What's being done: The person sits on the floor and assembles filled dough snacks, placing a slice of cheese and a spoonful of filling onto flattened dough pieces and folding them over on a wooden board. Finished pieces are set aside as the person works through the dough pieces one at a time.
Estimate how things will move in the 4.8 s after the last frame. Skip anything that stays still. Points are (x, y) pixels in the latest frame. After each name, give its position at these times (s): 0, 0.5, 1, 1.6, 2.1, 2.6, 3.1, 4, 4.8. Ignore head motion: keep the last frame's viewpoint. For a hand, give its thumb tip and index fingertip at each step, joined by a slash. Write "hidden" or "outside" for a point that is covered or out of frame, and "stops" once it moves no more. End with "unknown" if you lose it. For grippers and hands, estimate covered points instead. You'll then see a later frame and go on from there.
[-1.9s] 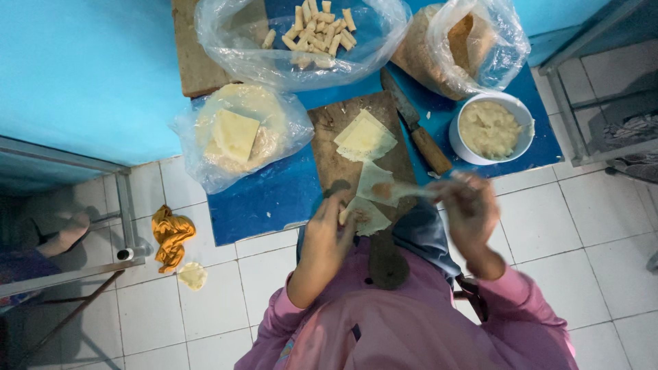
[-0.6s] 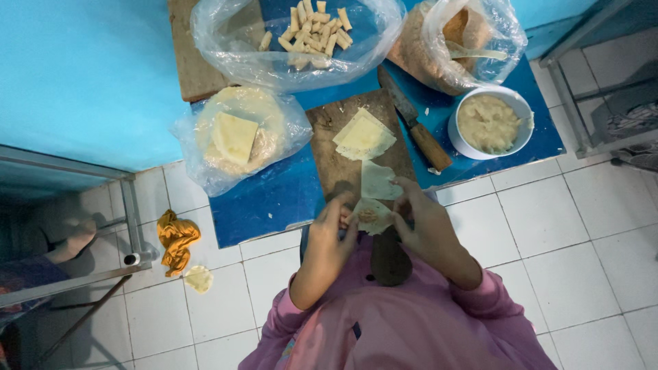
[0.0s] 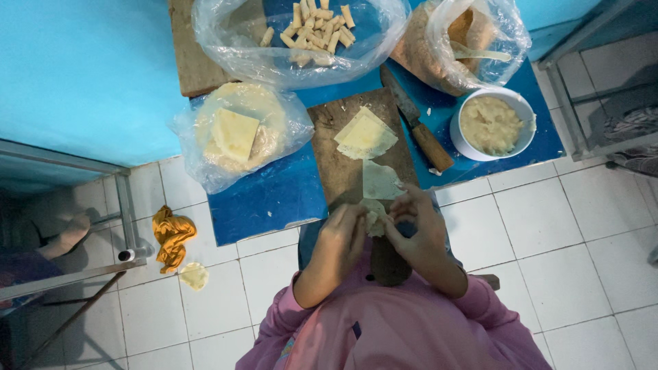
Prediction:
thin dough wrapper with filling: (373, 217) (371, 210) (372, 216) (372, 214) (372, 215) (371, 211) (371, 207) (368, 203) (367, 199)
thin pale dough wrapper: (380, 182) (380, 182) (377, 176) (374, 164) (377, 154) stops
left hand: (364, 220)/(364, 210) (366, 231)/(370, 217) (368, 231)/(369, 220) (370, 229)/(370, 221) (368, 234)/(369, 222) (366, 244)/(368, 223) (364, 229)/(369, 214) (367, 219)/(368, 210) (362, 212)/(362, 203)
right hand: (384, 220)/(399, 187) (373, 231)/(384, 208) (383, 202)/(375, 183) (380, 153)/(383, 112) (391, 189)/(393, 172) (380, 232)/(379, 214) (377, 225)/(382, 202) (379, 216)/(376, 190) (373, 208)/(371, 192)

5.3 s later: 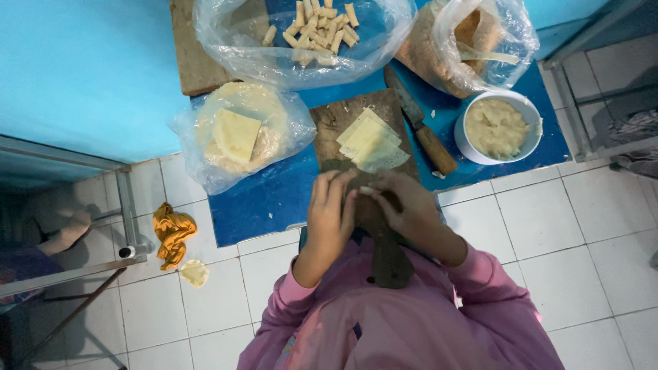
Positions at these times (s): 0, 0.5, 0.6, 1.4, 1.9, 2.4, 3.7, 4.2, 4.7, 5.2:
white plastic spoon: (489, 57) (489, 57) (489, 57) (488, 55) (485, 35) (507, 44) (392, 208) (412, 188) (478, 69) (482, 60)
thin pale dough wrapper: (379, 155) (379, 155) (379, 155) (379, 149) (380, 179) (376, 190) stops
left hand: (353, 191)/(351, 173) (383, 205)/(361, 170) (378, 202)/(358, 167) (364, 158)/(358, 154) (363, 190)/(363, 173) (357, 200)/(357, 184) (355, 201)/(354, 184) (360, 203)/(356, 183) (361, 205)/(360, 190) (365, 205)/(368, 197)
right hand: (374, 195)/(379, 172) (384, 205)/(374, 161) (384, 195)/(369, 151) (485, 62)/(504, 31) (480, 38)/(489, 10) (548, 31)/outside (418, 229)/(417, 230) (462, 217)/(457, 225) (445, 132)/(467, 103) (391, 200)/(399, 168)

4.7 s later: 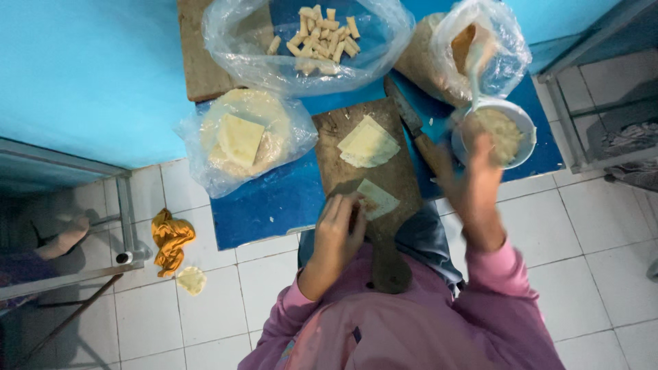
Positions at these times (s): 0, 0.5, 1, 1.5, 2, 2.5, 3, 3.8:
thin pale dough wrapper: (375, 199) (374, 197) (368, 194) (369, 195) (369, 194) (369, 191) (367, 192) (364, 188)
right hand: (443, 140)/(464, 112) (390, 206)/(397, 175) (379, 209)/(387, 188) (386, 219)/(383, 196) (380, 212)/(381, 192) (378, 206)/(381, 186) (377, 205)/(375, 180) (370, 206)/(367, 186)

